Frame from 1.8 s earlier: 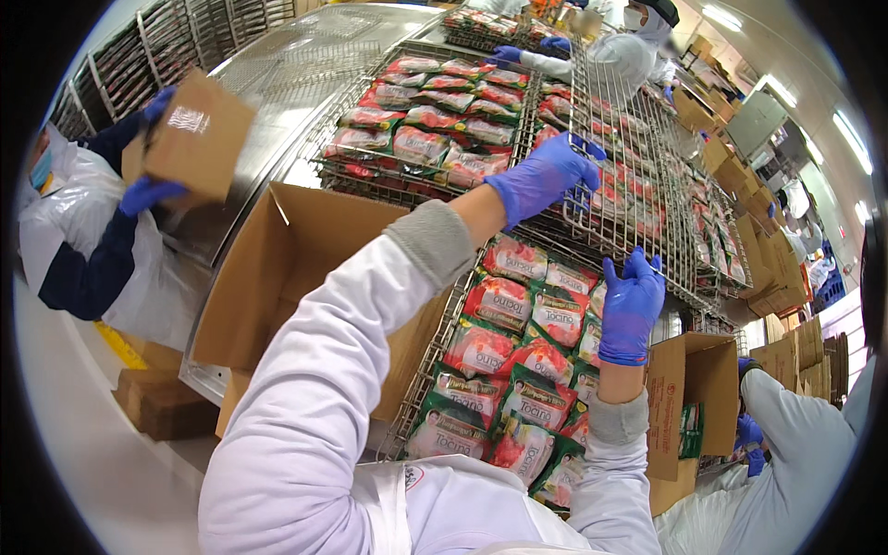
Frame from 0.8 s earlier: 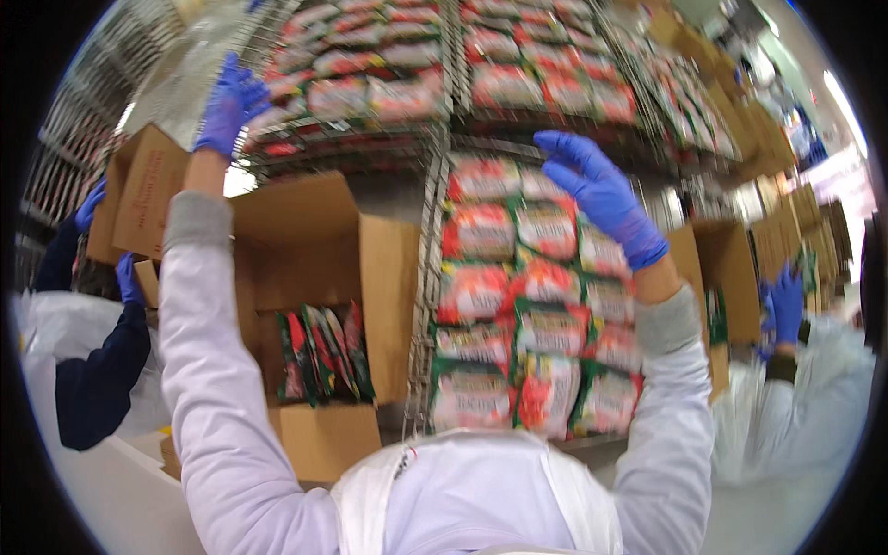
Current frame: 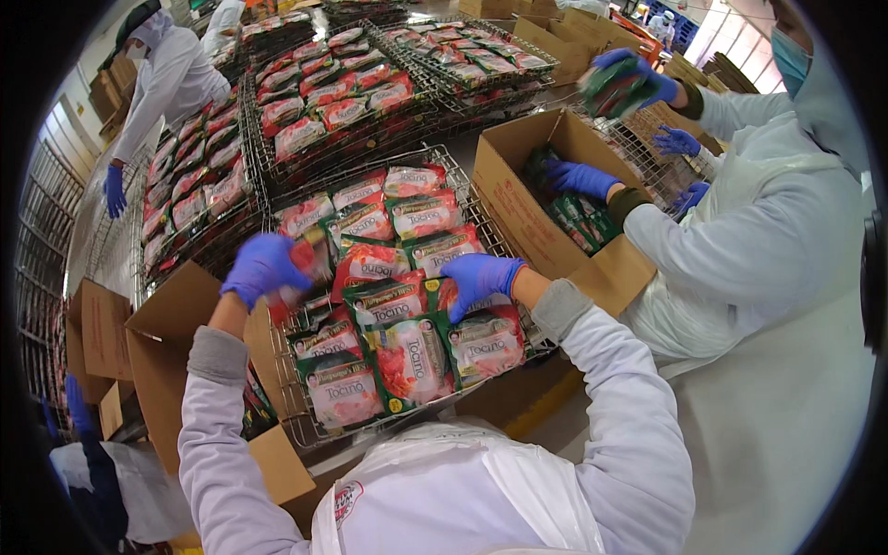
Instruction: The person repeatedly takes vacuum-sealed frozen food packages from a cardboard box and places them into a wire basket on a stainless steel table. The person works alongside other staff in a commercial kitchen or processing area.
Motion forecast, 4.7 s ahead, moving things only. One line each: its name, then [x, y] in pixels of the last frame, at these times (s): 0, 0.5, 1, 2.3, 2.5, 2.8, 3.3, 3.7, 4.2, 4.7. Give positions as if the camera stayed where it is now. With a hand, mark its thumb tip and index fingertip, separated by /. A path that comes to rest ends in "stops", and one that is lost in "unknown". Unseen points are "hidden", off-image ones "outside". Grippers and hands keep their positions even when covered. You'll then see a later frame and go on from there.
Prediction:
bunch of red-green tocino packs: [301, 266] [386, 292] [410, 291] [206, 422] [207, 422] [202, 412] stops
bunch of red-green tocino packs: [465, 291] [487, 343] [485, 341] [214, 416] [215, 418] [223, 407] stops
bunch of red-green tocino packs: [343, 391] [343, 391] [343, 391] [343, 391] [343, 391] [343, 391] [348, 385] [341, 364] [362, 377] [333, 374]
bunch of red-green tocino packs: hidden hidden hidden hidden hidden hidden [481, 343] [495, 341] [469, 287] [474, 287]
left hand: [309, 283]/[293, 257] [388, 306]/[394, 280] [397, 325]/[401, 303] [249, 446]/[227, 432] [240, 442]/[212, 423] [228, 415]/[197, 395] [354, 405]/[348, 356] [343, 365]/[331, 346] [362, 409]/[353, 384] [343, 400]/[320, 370]
right hand: [457, 320]/[449, 281] [479, 346]/[453, 301] [506, 355]/[480, 339] [186, 381]/[181, 366] [190, 391]/[209, 391] [184, 353]/[177, 329] [464, 352]/[450, 299] [479, 366]/[460, 331] [454, 293]/[435, 258] [454, 291]/[436, 260]

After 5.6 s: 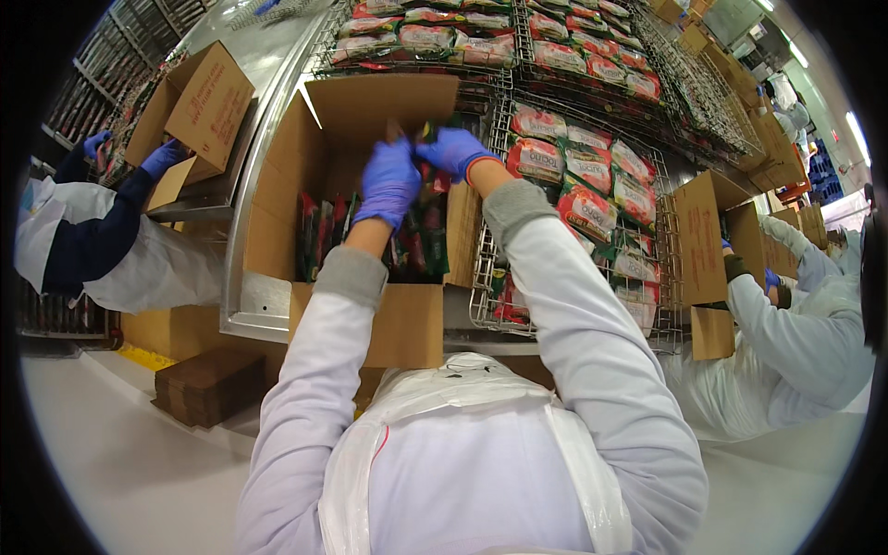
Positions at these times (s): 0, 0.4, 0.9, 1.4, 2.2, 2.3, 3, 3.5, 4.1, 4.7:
bunch of red-green tocino packs: [397, 150] [433, 161] [422, 162] stops
red-green tocino pack: [587, 212] [587, 212] [587, 212] [617, 235] [598, 286] [594, 281] [382, 159] stops
red-green tocino pack: hidden [552, 257] [548, 269] [576, 298] [582, 297] [578, 292] [374, 160] stops
red-green tocino pack: [634, 197] [634, 197] [634, 197] [634, 197] [634, 197] [634, 197] [627, 211] [580, 175] [344, 164] [353, 168]
stack of green-backed tocino packs: hidden hidden hidden hidden hidden hidden hidden hidden [521, 235] [568, 172]
left hand: [405, 151]/[400, 131] [472, 165]/[449, 127] [540, 292]/[565, 231] [583, 314]/[573, 245] [607, 290]/[603, 272] [606, 291]/[602, 274] [396, 142]/[369, 145] [497, 206]/[485, 172] [354, 155]/[339, 159] [555, 147]/[545, 142]
right hand: [411, 134]/[428, 131] [604, 176]/[603, 153] [625, 216]/[628, 177] [621, 179]/[619, 160] [608, 179]/[614, 153] [608, 178]/[613, 152] [627, 214]/[621, 200] [581, 195]/[581, 148] [535, 265]/[531, 204] [588, 191]/[572, 141]

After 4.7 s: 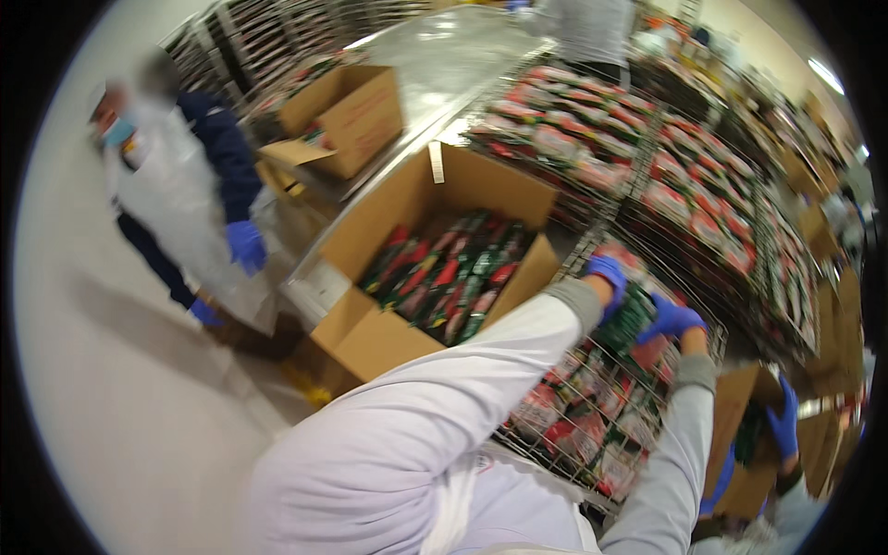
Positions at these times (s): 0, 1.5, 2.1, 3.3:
stack of green-backed tocino packs: [627, 316] [483, 232] [435, 214] [408, 228]
left hand: [627, 288]/[621, 280] [505, 290]/[484, 217] [441, 221]/[428, 203] [462, 305]/[451, 278]
right hand: [638, 341]/[648, 289] [498, 256]/[530, 215] [588, 266]/[628, 236] [617, 268]/[637, 256]

